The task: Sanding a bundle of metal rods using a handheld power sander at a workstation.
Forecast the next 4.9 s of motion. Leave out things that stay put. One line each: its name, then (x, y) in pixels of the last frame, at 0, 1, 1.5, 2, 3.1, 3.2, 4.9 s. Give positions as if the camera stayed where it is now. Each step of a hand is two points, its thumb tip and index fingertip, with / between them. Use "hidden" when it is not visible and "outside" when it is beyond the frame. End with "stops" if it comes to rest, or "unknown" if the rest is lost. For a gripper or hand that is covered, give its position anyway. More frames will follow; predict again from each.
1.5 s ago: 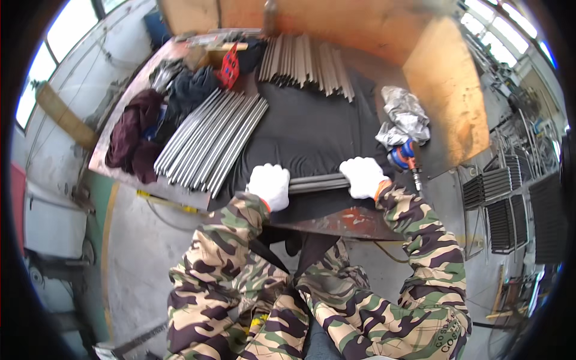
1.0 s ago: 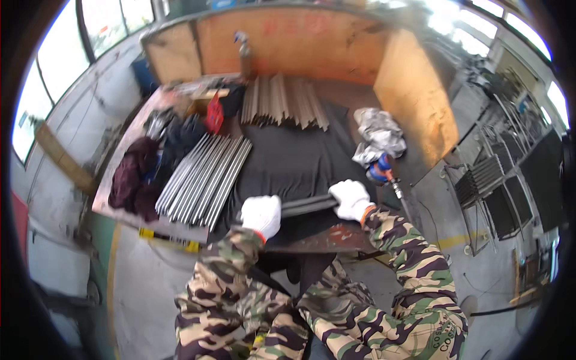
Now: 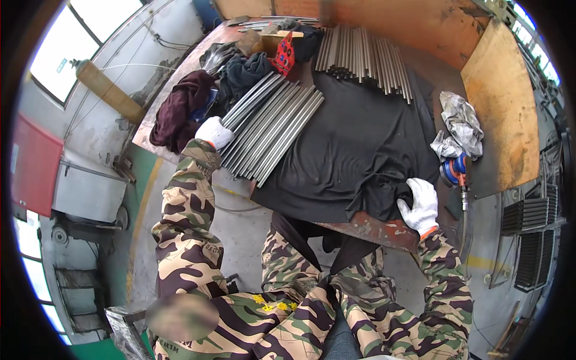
bundle of dull brown metal rods: hidden hidden hidden (406, 75) (418, 71) (416, 71) (351, 111)
black cloth: (351, 148) (370, 158) (370, 146) (375, 127) stops
left hand: (228, 132)/(223, 128) (300, 201)/(311, 169) (295, 210)/(304, 178) (291, 217)/(298, 185) (296, 215)/(302, 185) (296, 215)/(301, 185) (384, 151)/(383, 139)
right hand: (401, 201)/(410, 180) (426, 201)/(434, 179) (411, 89)/(418, 85) (401, 80)/(408, 82) (418, 84)/(416, 86) (418, 85)/(417, 89) (370, 151)/(371, 137)

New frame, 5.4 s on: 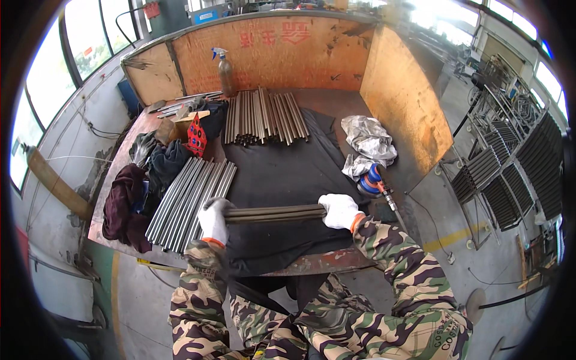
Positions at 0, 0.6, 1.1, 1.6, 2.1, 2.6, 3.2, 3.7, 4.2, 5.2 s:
blue handheld power sander: (372, 182) (372, 182) (372, 182) (372, 182) (368, 180) (394, 194) (390, 204) (396, 215) (391, 208) (322, 202)
black cloth: (284, 184) (284, 184) (284, 184) (284, 184) (284, 184) (284, 184) (284, 184) (285, 189) (293, 241) (293, 241)
left hand: (225, 203)/(225, 201) (247, 217)/(239, 204) (254, 213)/(238, 194) (256, 224)/(236, 195) (257, 233)/(237, 202) (259, 231)/(243, 200) (354, 246)/(352, 226) (352, 212)/(336, 182) (331, 226)/(322, 200) (282, 209)/(267, 190)
right hand: (324, 213)/(322, 206) (325, 213)/(319, 201) (314, 220)/(316, 187) (309, 220)/(313, 187) (363, 170)/(376, 155) (388, 189)/(401, 169) (390, 206)/(400, 181) (396, 218)/(405, 193) (392, 209)/(398, 186) (320, 195)/(324, 181)

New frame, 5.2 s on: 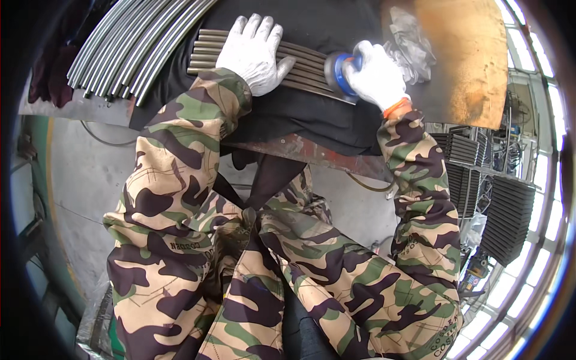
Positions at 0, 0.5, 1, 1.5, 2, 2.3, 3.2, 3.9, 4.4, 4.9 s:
blue handheld power sander: (344, 73) (359, 75) (350, 83) (349, 80) (349, 66) (354, 72) (340, 71) (328, 66) (328, 72) (335, 68)
left hand: (287, 56)/(277, 24) (302, 58)/(291, 23) (293, 51)/(281, 23) (281, 55)/(275, 23) (285, 53)/(279, 23) (283, 51)/(277, 20) (289, 43)/(284, 15) (288, 39)/(277, 17) (292, 25)/(274, 6) (291, 30)/(272, 11)
right hand: (346, 63)/(357, 51) (361, 63)/(370, 55) (353, 72)/(362, 63) (354, 61)/(360, 56) (356, 40)/(362, 37) (356, 42)/(365, 36) (346, 51)/(354, 45) (332, 50)/(340, 39) (331, 56)/(338, 45) (336, 53)/(346, 43)

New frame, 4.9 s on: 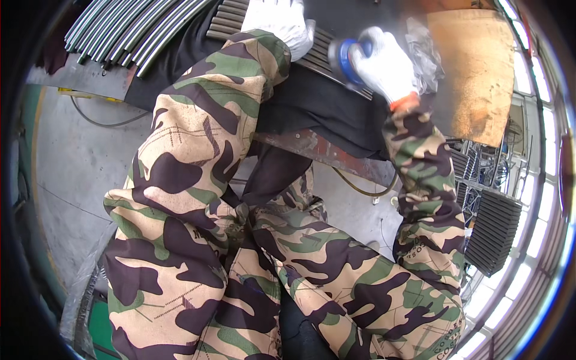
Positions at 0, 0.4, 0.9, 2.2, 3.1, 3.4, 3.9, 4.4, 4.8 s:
bundle of dull brown metal rods: (306, 49) (302, 48) (303, 50) (302, 46) (292, 40) (290, 42) (299, 49) (314, 46) (301, 49)
blue handheld power sander: (350, 61) (341, 59) (355, 58) (354, 72) (334, 49) (333, 47) (342, 51) (346, 64) (342, 57)
left hand: (312, 16)/outside (304, 22)/outside (296, 32)/(296, 10) (291, 25)/outside (288, 17)/outside (287, 24)/(290, 3) (294, 23)/outside (310, 22)/outside (294, 26)/outside
right hand: (352, 46)/(363, 39) (353, 42)/(363, 39) (370, 41)/(375, 40) (366, 61)/(373, 57) (348, 38)/(354, 35) (341, 36)/(348, 25) (349, 38)/(357, 31) (352, 51)/(359, 43) (349, 45)/(358, 38)

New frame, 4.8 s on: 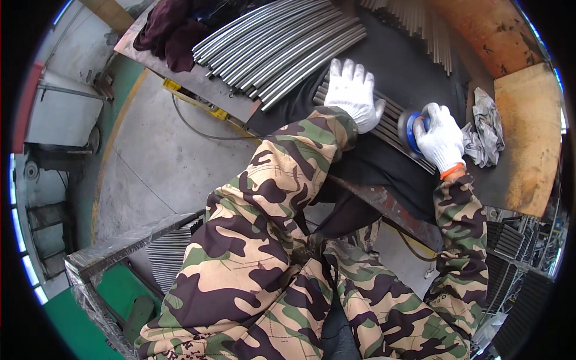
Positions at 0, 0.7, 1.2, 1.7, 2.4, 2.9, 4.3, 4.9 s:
bundle of dull brown metal rods: (384, 120) (375, 119) (379, 121) (373, 125) (377, 118) (379, 119) (378, 127) (373, 129)
blue handheld power sander: (414, 130) (413, 131) (417, 137) (401, 122) (402, 130) (406, 126) (422, 147) (416, 147)
left hand: (381, 100)/(368, 73) (362, 100)/(347, 72) (369, 101)/(367, 80) (368, 101)/(368, 84) (377, 93)/(376, 74) (379, 90)/(373, 68) (369, 104)/(370, 79) (364, 112)/(366, 85)
right hand: (420, 120)/(427, 115) (418, 119)/(426, 112) (424, 129)/(431, 119) (410, 109)/(414, 102) (414, 120)/(421, 116) (415, 114)/(423, 111) (432, 137)/(438, 132) (425, 139)/(433, 130)

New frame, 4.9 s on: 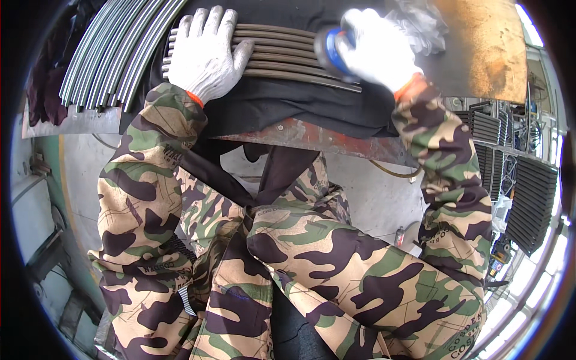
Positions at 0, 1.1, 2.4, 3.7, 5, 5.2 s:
blue handheld power sander: (335, 51) (310, 37) (309, 42) (329, 44) (318, 35) (294, 52)
left hand: (247, 38)/(236, 8) (256, 31)/outside (253, 37)/(243, 8) (247, 34)/(239, 7) (244, 45)/(236, 14) (248, 42)/(239, 13)
right hand: (343, 37)/(351, 24) (316, 21)/(327, 12) (316, 16)/(327, 9) (341, 25)/(350, 18) (324, 14)/(331, 7) (310, 32)/(318, 21)

